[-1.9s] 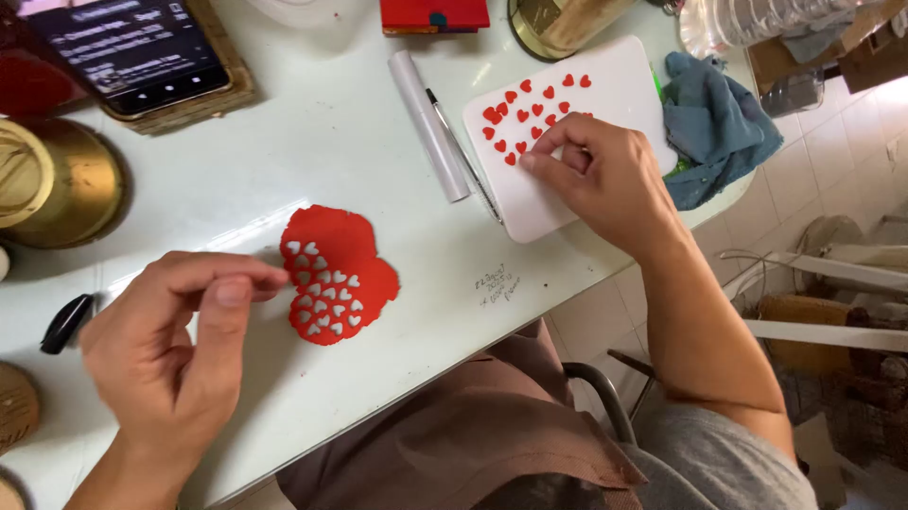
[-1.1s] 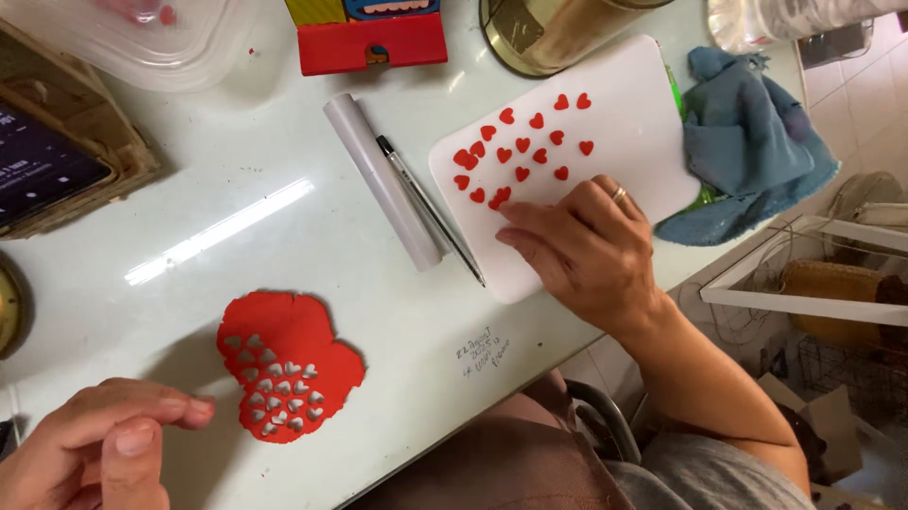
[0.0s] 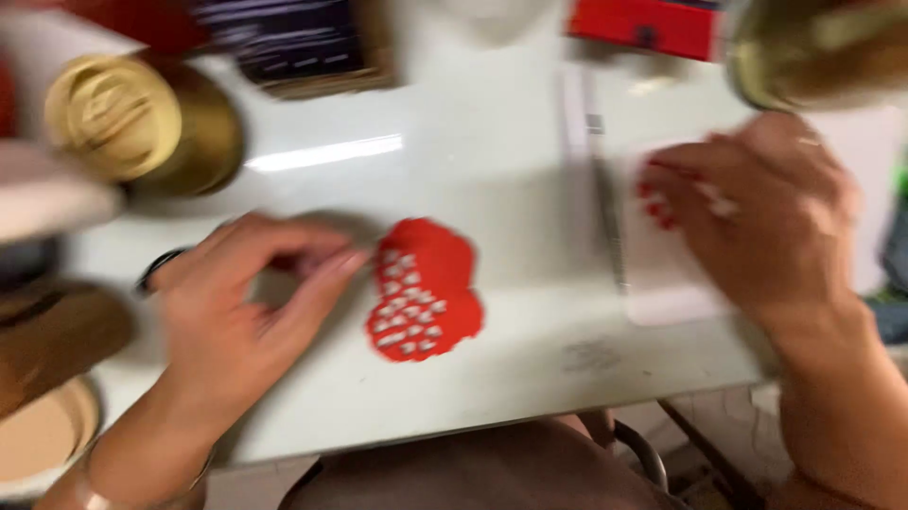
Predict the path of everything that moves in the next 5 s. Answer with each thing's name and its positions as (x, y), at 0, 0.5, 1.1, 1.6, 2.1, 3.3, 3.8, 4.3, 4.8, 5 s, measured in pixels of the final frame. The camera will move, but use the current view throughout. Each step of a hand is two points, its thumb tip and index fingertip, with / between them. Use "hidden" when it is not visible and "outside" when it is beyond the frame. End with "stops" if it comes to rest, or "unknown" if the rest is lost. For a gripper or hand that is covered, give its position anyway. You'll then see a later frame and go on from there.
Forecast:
small metal heart cutter: hidden hidden (434, 265) (416, 273) (397, 280) (388, 256) (375, 266) stops
left hand: (359, 255)/(341, 248) (398, 285)/(380, 234) (378, 273)/(372, 248) (372, 278)/(376, 247) (367, 277)/(373, 250) (344, 263)/(361, 231) stops
right hand: (648, 161)/(659, 157) (559, 199)/(576, 158) (450, 280)/(417, 246) (445, 280)/(409, 288) (424, 290)/(403, 284) (399, 251)/(385, 245) (395, 246)/(369, 255) stops

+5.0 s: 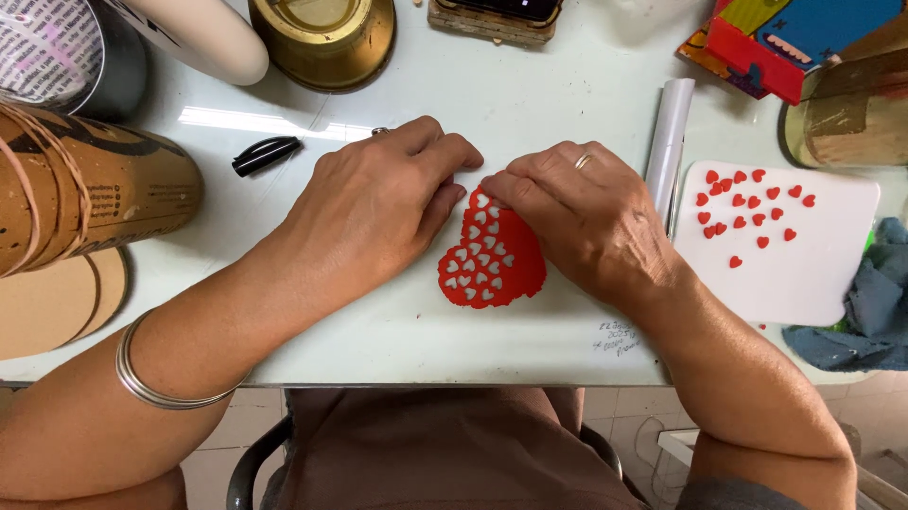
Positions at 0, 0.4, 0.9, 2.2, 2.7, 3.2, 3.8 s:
small metal heart cutter: (490, 195) (492, 197) (535, 181) hidden hidden hidden (539, 237)
left hand: (451, 186)/(469, 165) (452, 189)/(469, 168) (487, 187)/(498, 172) (545, 485)/(570, 443) (475, 478)/(457, 460) unknown
right hand: (515, 181)/(489, 183) (519, 179)/(489, 184) (547, 184)/(544, 164) (740, 260)/(660, 249) (694, 285)/(638, 273) (681, 327)/(628, 294) (554, 253)/(562, 229)

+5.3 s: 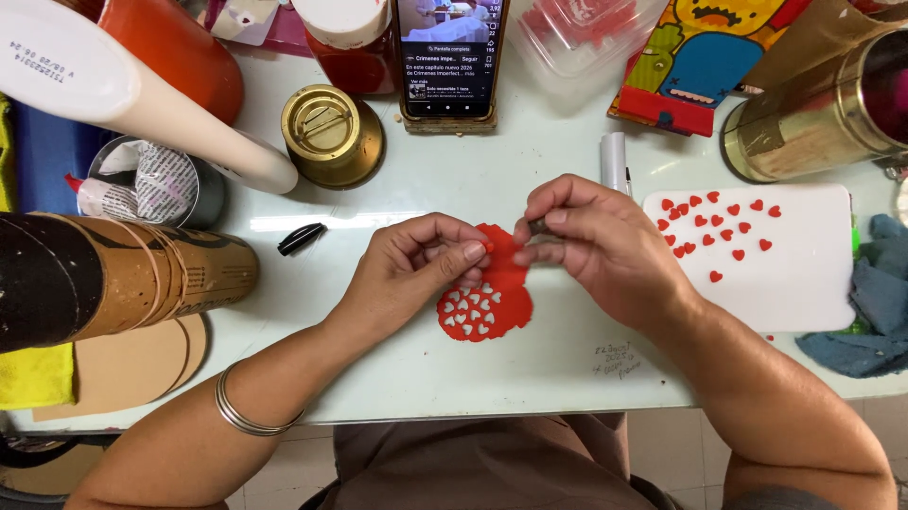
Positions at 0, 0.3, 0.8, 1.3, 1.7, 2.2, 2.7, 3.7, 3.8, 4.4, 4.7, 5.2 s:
red clay sheet with heart cutouts: (487, 288) (487, 288) (487, 288) (487, 288) (487, 288) (487, 288) (487, 288) (497, 290) (492, 272) (492, 224) (482, 217) (482, 217)
small metal heart cutter: (538, 225) (555, 239) hidden hidden hidden hidden hidden hidden hidden (571, 195) (549, 212) (480, 213)
small red clay heart: (485, 246) (490, 242) (490, 248) (492, 251) (517, 251) (663, 241) stops
left hand: (475, 250)/(486, 248) (477, 249)/(483, 242) (481, 254)/(488, 253) (481, 253)/(490, 253) (476, 263)/(481, 261) (480, 267)/(483, 269) (465, 240)/(464, 231) (498, 294)/(487, 234) (502, 312)/(495, 251) (462, 260)/(462, 203) (428, 208)/(413, 158) (68, 418)/(224, 364)
right hand: (547, 220)/(530, 217) (508, 247)/(502, 234) (498, 245)/(499, 237) (500, 245)/(493, 236) (531, 253)/(534, 244) (686, 232)/(680, 249) (671, 185)/(678, 177) (517, 240)/(516, 238) (530, 238)/(529, 231) (571, 206)/(559, 188) (539, 221)/(546, 206) (487, 232)/(446, 213)

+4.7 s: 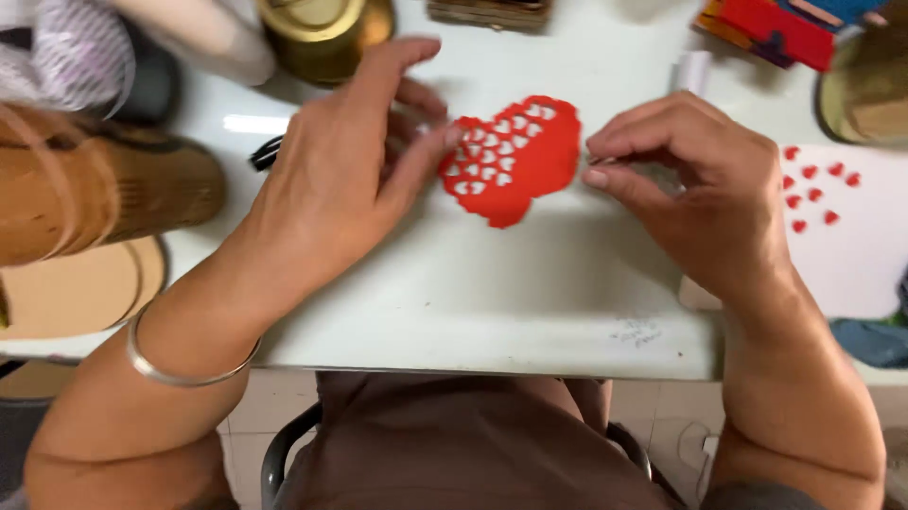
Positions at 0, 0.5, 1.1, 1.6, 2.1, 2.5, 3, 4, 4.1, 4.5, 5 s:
small metal heart cutter: (602, 160) (508, 150) (502, 165) (495, 183) (490, 185) (491, 185) (515, 172) (464, 203) stops
right hand: (584, 171)/(599, 152) (513, 175)/(466, 145) (395, 204)/(420, 199) (524, 181)/(511, 123) (537, 195)/(494, 184) (545, 176)/(504, 163) (531, 178)/(536, 135) (488, 201)/(484, 206) (483, 206)/(483, 209) (483, 210)/(475, 215) (482, 202)/(472, 226)

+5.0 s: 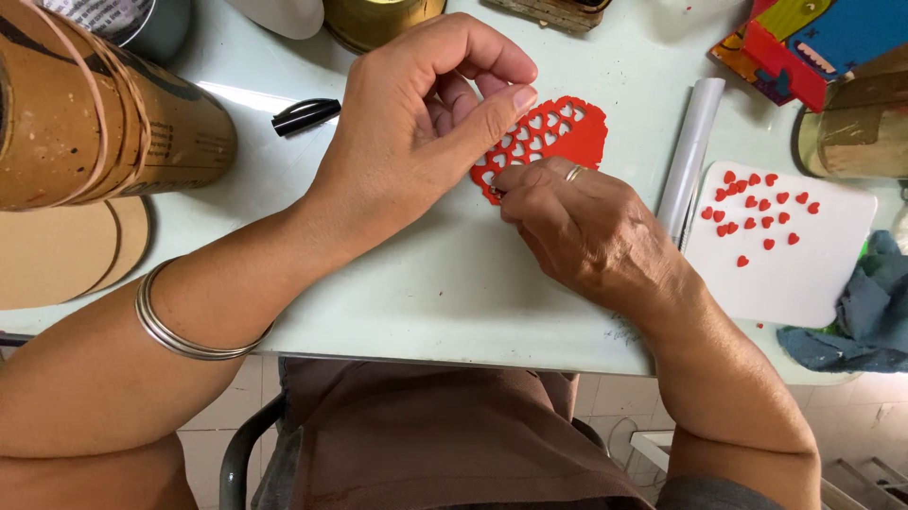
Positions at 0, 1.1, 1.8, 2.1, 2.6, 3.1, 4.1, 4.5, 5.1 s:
small metal heart cutter: (501, 191) (542, 164) (573, 156) (565, 158) (565, 160) (591, 206) hidden hidden (576, 153)
left hand: (529, 96)/(527, 86) (546, 115)/(543, 112) (569, 174)/(585, 144) (568, 167)/(584, 144) (564, 166)/(585, 147) (577, 237)/(594, 198) (568, 497)/(471, 422) (575, 431)/(559, 405) (546, 164)/(558, 143)
right hand: (525, 191)/(517, 214) (557, 173)/(594, 153) (585, 153)/(566, 129) (584, 151)/(553, 128) (579, 154)/(539, 135) (611, 235)/(598, 187) (646, 421)/(623, 404) (609, 403)/(578, 394) (601, 160)/(582, 134)

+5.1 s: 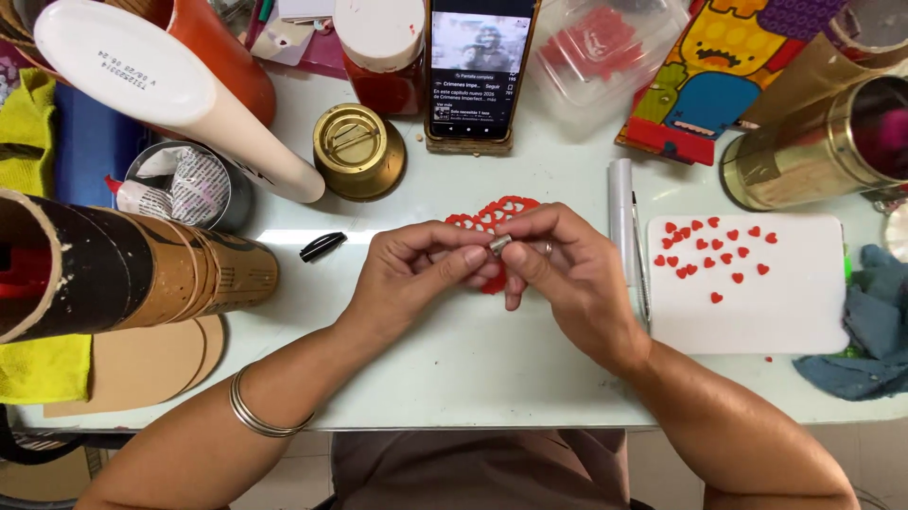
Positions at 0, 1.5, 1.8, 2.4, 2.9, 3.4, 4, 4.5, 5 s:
small metal heart cutter: (499, 245) (481, 396) (474, 391) (493, 292) (503, 237) (480, 243) (474, 250) (478, 262) (483, 262)
white plastic rolling pin: (621, 221) (621, 221) (621, 221) (621, 221) (621, 221) (645, 183) (584, 230) stops
clear ballpoint pen: (640, 259) (640, 259) (640, 259) (640, 259) (640, 259) (640, 252) (640, 243) (667, 299) (612, 317)
left hand: (479, 257)/(490, 240) (429, 436)/(441, 454) (424, 429)/(436, 450) (493, 354)/(499, 341) (497, 261)/(493, 229) (473, 257)/(468, 237) (463, 254)/(473, 240) (463, 259)/(474, 248) (471, 262)/(482, 249)
right hand: (513, 248)/(501, 232) (626, 341)/(604, 334) (616, 355)/(596, 351) (536, 374)/(529, 358) (516, 231)/(499, 219) (583, 222)/(575, 207) (645, 208)/(651, 215) (633, 280)/(611, 246) (558, 306)/(548, 283)

